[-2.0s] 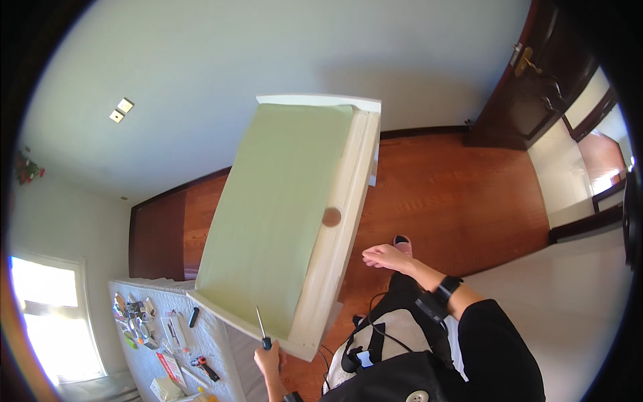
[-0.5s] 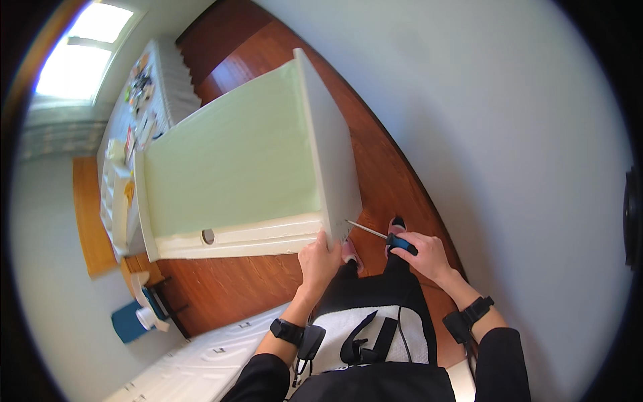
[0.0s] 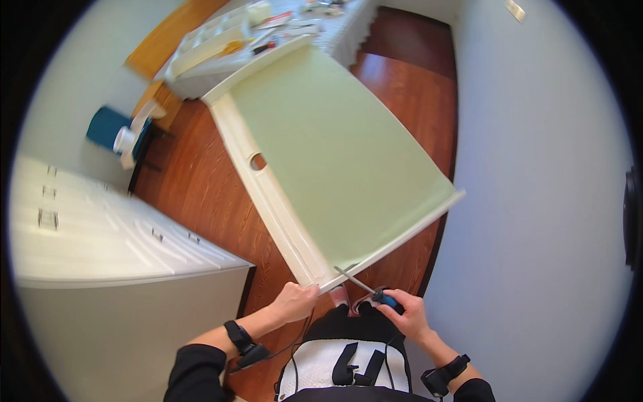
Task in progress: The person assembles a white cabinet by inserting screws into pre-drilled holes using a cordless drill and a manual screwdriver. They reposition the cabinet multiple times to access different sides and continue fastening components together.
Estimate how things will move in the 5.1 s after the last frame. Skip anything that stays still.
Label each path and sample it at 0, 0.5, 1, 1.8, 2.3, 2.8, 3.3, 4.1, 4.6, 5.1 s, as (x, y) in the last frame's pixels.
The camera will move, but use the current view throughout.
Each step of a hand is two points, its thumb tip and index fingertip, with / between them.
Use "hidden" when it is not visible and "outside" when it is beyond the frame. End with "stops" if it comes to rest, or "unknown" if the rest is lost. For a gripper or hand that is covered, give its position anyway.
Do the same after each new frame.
blue-handled screwdriver: (373, 292) (291, 284) (281, 345) (299, 331) (300, 332) (301, 332) (303, 333) (301, 332) (289, 334) (292, 334)
left hand: (314, 298)/(310, 295) (259, 305)/(252, 305) (288, 358)/(290, 351) (310, 347)/(303, 340) (311, 349)/(304, 341) (320, 352)/(301, 347) (318, 351)/(305, 346) (301, 347)/(312, 336) (302, 345)/(286, 337) (298, 346)/(294, 338)
right hand: (377, 308)/(381, 294) (293, 292)/(286, 300) (271, 304)/(244, 293) (251, 304)/(242, 290) (255, 301)/(243, 291) (261, 296)/(246, 290) (256, 303)/(246, 291) (254, 304)/(247, 290) (253, 301)/(246, 292) (249, 306)/(252, 293)

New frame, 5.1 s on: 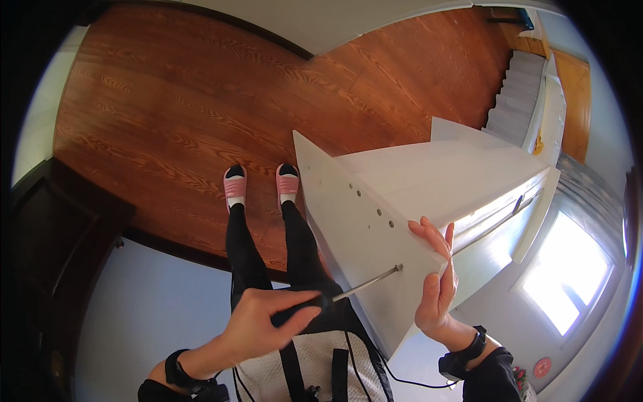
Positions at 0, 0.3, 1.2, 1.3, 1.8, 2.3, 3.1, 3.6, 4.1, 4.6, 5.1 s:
left hand: (313, 313)/(312, 286) (322, 320)/(322, 291) (323, 325)/(327, 287) (320, 324)/(326, 283) (324, 328)/(328, 291) (322, 324)/(326, 279) (326, 328)/(333, 284) (322, 324)/(335, 277) (329, 313)/(337, 295) (325, 308)/(334, 301) (321, 313)/(330, 291)

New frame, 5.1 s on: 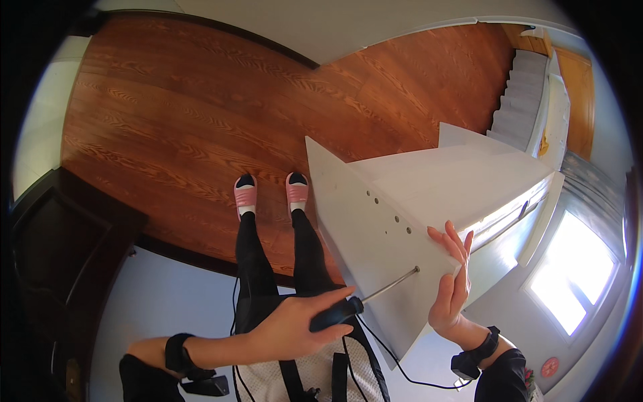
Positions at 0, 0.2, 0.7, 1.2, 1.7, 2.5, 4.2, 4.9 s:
blue-handled screwdriver: (361, 303) (357, 307) (357, 301) (358, 302) (354, 307) (356, 310) (325, 225) (302, 228)
light green desk mat: (496, 261) (496, 261) (496, 261) (496, 261) (496, 261) (496, 261) (496, 261) (479, 281)
left hand: (343, 317)/(350, 296) (342, 306)/(357, 319) (342, 315)/(353, 306) (333, 332)/(346, 283) (341, 309)/(343, 323) (354, 324)/(346, 329) (321, 242)/(310, 229) (303, 243)/(282, 255)
right hand: (449, 270)/(438, 238) (449, 274)/(437, 241) (447, 273)/(438, 237) (444, 275)/(434, 240) (442, 279)/(433, 244) (443, 279)/(434, 242) (392, 343)/(384, 333) (387, 330)/(381, 330)

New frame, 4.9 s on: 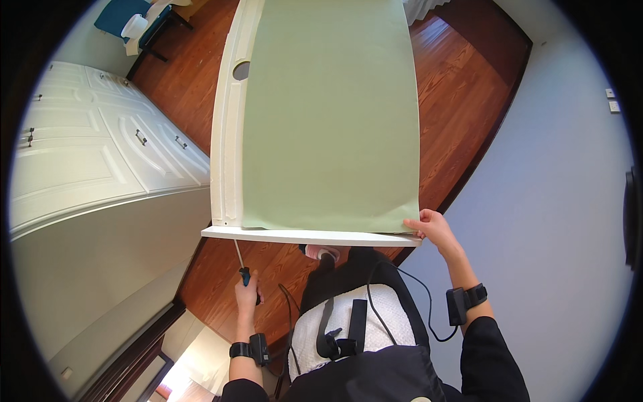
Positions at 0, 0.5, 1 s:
right hand: (406, 221)/(412, 222) (406, 182)/(400, 191) (406, 231)/(418, 221)

